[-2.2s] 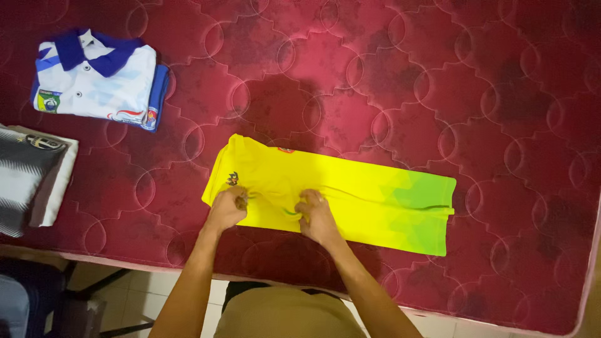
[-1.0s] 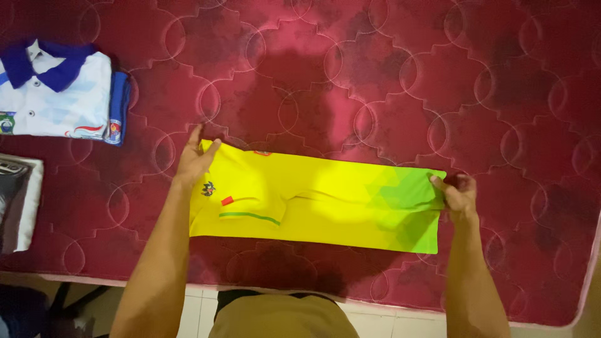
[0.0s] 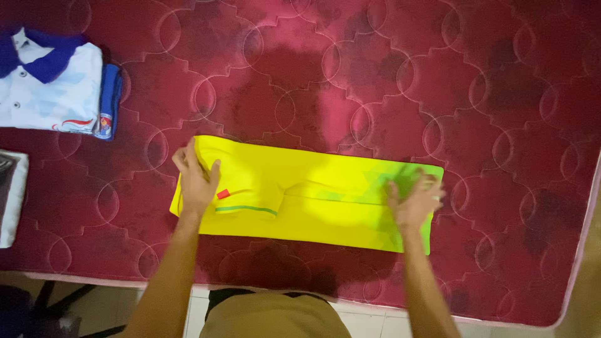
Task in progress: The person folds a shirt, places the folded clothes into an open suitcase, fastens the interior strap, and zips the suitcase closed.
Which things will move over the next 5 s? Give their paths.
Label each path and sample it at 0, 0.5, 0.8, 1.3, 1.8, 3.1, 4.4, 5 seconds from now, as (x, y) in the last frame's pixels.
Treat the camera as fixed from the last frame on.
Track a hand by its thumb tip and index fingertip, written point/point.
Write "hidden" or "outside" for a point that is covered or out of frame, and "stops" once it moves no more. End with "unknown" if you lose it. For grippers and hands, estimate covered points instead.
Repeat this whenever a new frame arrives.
yellow and green polo shirt: (308, 197) (311, 192) (311, 193) (317, 196) (316, 187) (346, 176) (331, 196) (323, 179)
left hand: (218, 162)/(191, 137) (222, 197)/(219, 207) (241, 197)/(233, 198) (241, 186)/(223, 186) (283, 198)/(274, 173) (289, 175)/(294, 169) (289, 220)/(288, 221) (305, 194)/(302, 172)
right hand: (391, 185)/(424, 170) (278, 201)/(290, 191) (281, 208)/(291, 191) (437, 213)/(446, 221) (431, 185)/(438, 201) (293, 174)/(298, 164) (296, 148)/(296, 141) (368, 169)/(397, 169)

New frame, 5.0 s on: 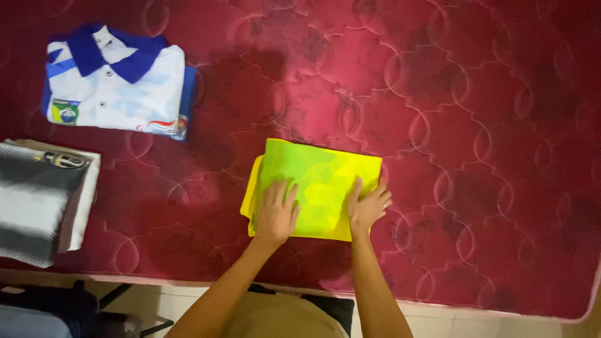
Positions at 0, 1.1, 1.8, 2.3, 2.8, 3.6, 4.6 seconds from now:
yellow and green polo shirt: (315, 191) (287, 182) (292, 185) (307, 176) (310, 182) (328, 186) (329, 184)
left hand: (298, 206)/(295, 184) (275, 172)/(273, 169) (316, 191)/(297, 171) (292, 175)/(297, 171) (270, 183)/(253, 170) (304, 178)/(304, 171) (312, 156)/(321, 153)
right hand: (357, 180)/(383, 181) (274, 203)/(275, 178) (303, 191)/(309, 180) (351, 214)/(347, 213) (332, 210)/(339, 199) (318, 169)/(334, 154) (326, 167)/(331, 165)

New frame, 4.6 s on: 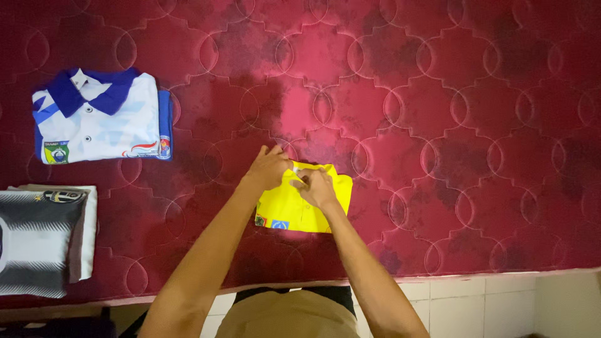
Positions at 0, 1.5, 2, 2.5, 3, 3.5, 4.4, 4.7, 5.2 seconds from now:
yellow and green polo shirt: (303, 199) (261, 203) (186, 146) (97, 37) (96, 41) (145, 83) (124, 142) (126, 150) outside
stack of folded white and blue polo shirts: (101, 117) (101, 117) (101, 117) (101, 117) (122, 97) (155, 130) (163, 176) (165, 185) (79, 301)
left hand: (279, 175)/(288, 170) (219, 191)/(222, 190) (126, 135)/(135, 135) (10, 3)/(29, 15) (52, 47)/(4, 30) (101, 90)/(99, 83) (105, 180)/(86, 190) (84, 190)/(88, 182) outside
right hand: (295, 183)/(301, 180) (291, 200)/(284, 195) (226, 142)/(222, 133) (149, 44)/(154, 28) (139, 64)/(162, 67) (187, 110)/(195, 104) (176, 141)/(200, 132) (184, 153)/(183, 154) (91, 239)/(78, 200)

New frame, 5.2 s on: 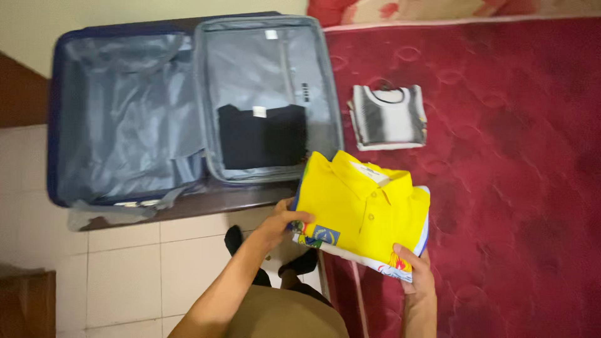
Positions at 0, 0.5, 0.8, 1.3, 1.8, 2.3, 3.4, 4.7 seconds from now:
yellow and green polo shirt: (362, 211) (189, 168) (126, 147) (143, 151) (141, 149) (121, 145) (134, 150) (143, 157)
stack of folded white and blue polo shirts: (355, 256) (173, 214) (116, 184) (135, 182) (137, 182) (123, 178) (147, 186) (164, 188)
left hand: (309, 217)/(311, 201) (124, 184)/(131, 162) (78, 161)/(80, 146) (95, 158)/(99, 150) (95, 163)/(97, 160) (113, 190)/(105, 144) (106, 162)/(94, 144) (106, 165)/(65, 131)
right hand: (397, 248)/(402, 227) (216, 189)/(229, 163) (147, 160)/(167, 136) (167, 162)/(187, 142) (159, 162)/(194, 151) (139, 184)/(139, 141) (163, 159)/(177, 163) (180, 146)/(187, 145)

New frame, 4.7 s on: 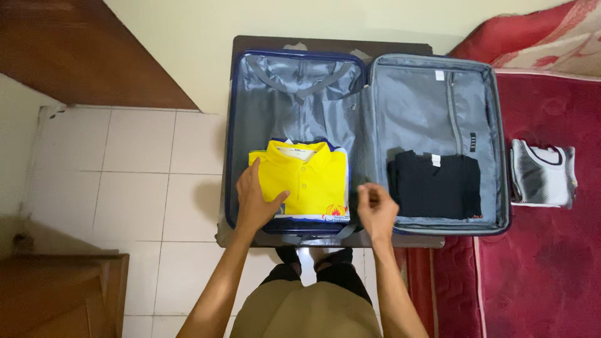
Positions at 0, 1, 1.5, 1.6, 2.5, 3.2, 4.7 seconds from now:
stack of folded shirts with gray and white jersey: (543, 175) (543, 175) (543, 175) (543, 175) (543, 175) (573, 162) (310, 78)
folded black t-shirt: (435, 186) (432, 192) (494, 195) (527, 196) (555, 189) (580, 194) (315, 116)
left hand: (287, 197)/(256, 159) (429, 208)/(401, 178) (475, 189)/(461, 192) (516, 193)/(493, 184) (542, 189)/(520, 172) (593, 187)/(553, 187) (292, 111)/(282, 119)
right hand: (363, 188)/(365, 185) (467, 200)/(472, 199) (555, 204)/(548, 189) (583, 207)/(575, 192) (584, 193)/(579, 188) outside/(582, 203) (341, 115)/(341, 107)

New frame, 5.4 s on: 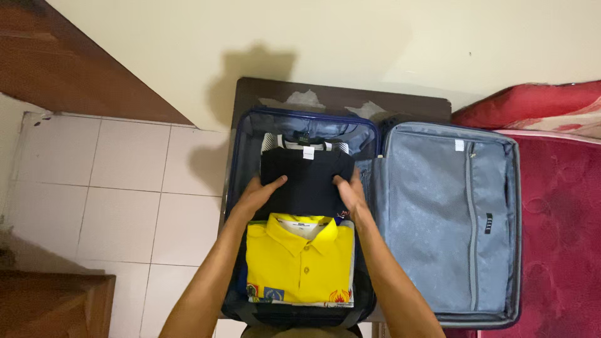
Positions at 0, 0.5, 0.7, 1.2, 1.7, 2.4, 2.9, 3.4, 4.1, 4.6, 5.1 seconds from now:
gray suitcase strap with clip: (310, 131) (333, 141) (331, 131) (321, 142) (310, 177) (326, 198) stops
gray suitcase strap with buckle: (320, 336) (320, 336) (320, 336) (320, 336) (320, 336) (320, 336) (320, 336) (320, 336) (323, 316) (327, 275) (325, 249)
left hand: (286, 180)/(273, 172) (325, 194)/(321, 166) (322, 193)/(320, 166) (324, 193)/(321, 165) (314, 198)/(312, 185) (294, 214)/(292, 210) (291, 289)/(287, 283) (299, 316)/(302, 307) (312, 333)/(325, 304) (329, 288)/(329, 280) (327, 261)/(333, 256)
right hand: (338, 176)/(348, 161) (340, 141)/(339, 136) (345, 128)/(347, 128) (323, 143)/(325, 128) (314, 172)/(314, 165) (334, 194)/(333, 189) (334, 287)/(330, 285) (359, 321)/(341, 307) (342, 306)/(338, 295) (348, 280)/(338, 273) (340, 190)/(337, 192)

